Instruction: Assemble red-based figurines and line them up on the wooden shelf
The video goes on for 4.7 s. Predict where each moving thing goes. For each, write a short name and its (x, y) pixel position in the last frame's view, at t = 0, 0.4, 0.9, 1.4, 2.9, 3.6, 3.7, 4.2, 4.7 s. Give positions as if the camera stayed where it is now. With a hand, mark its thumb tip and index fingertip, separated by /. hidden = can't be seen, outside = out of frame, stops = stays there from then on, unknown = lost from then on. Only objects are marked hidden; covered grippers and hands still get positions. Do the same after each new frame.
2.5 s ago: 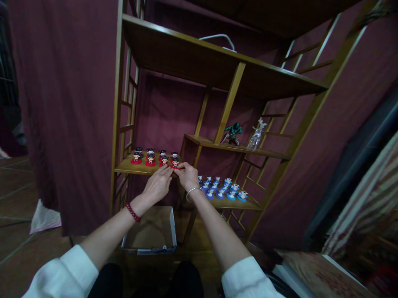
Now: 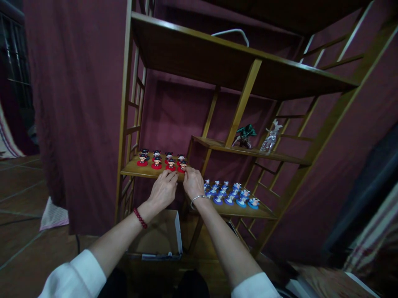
left hand: (177, 183)/(180, 175) (159, 179)/(163, 173) (137, 171)/(141, 168) (137, 171)/(141, 170) (141, 170)/(142, 168) (151, 178)/(153, 168) stops
right hand: (187, 173)/(182, 170) (171, 171)/(164, 169) (149, 172)/(142, 170) (142, 171)/(140, 171) (149, 171)/(144, 171) (161, 171)/(156, 170) stops

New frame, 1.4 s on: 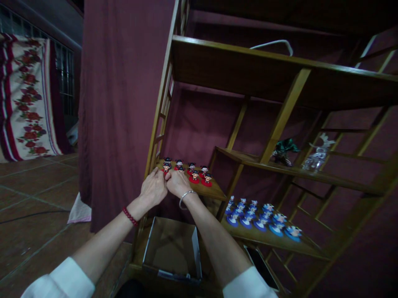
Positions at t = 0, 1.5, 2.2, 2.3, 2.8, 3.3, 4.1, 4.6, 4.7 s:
left hand: (162, 181)/(166, 180) (166, 180)/(167, 179) (176, 190)/(177, 179) (177, 190)/(178, 179) (177, 192)/(179, 181) (176, 191)/(179, 181) (189, 201)/(194, 189) (194, 198)/(197, 188) (194, 198)/(197, 188)
right hand: (167, 182)/(164, 181) (174, 183)/(169, 182) (185, 183)/(181, 182) (184, 183)/(180, 182) (183, 184)/(179, 183) (184, 184)/(179, 183) (201, 190)/(196, 190) (200, 189)/(195, 188) (200, 189)/(195, 187)

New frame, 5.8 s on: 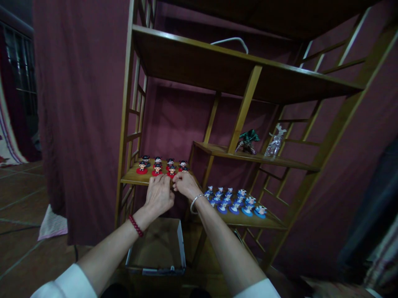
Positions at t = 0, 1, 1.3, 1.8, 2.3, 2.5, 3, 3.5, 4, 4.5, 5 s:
left hand: (169, 192)/(172, 182) (171, 191)/(172, 183) (171, 191)/(172, 182) (180, 197)/(184, 188) (186, 196)/(187, 187) (186, 195)/(187, 186) stops
right hand: (176, 183)/(171, 182) (176, 183)/(172, 183) (176, 183)/(173, 182) (190, 186)/(186, 183) stops

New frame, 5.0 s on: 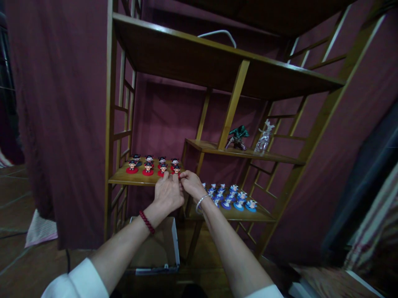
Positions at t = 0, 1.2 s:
left hand: (178, 190)/(179, 182) (176, 202)/(177, 183)

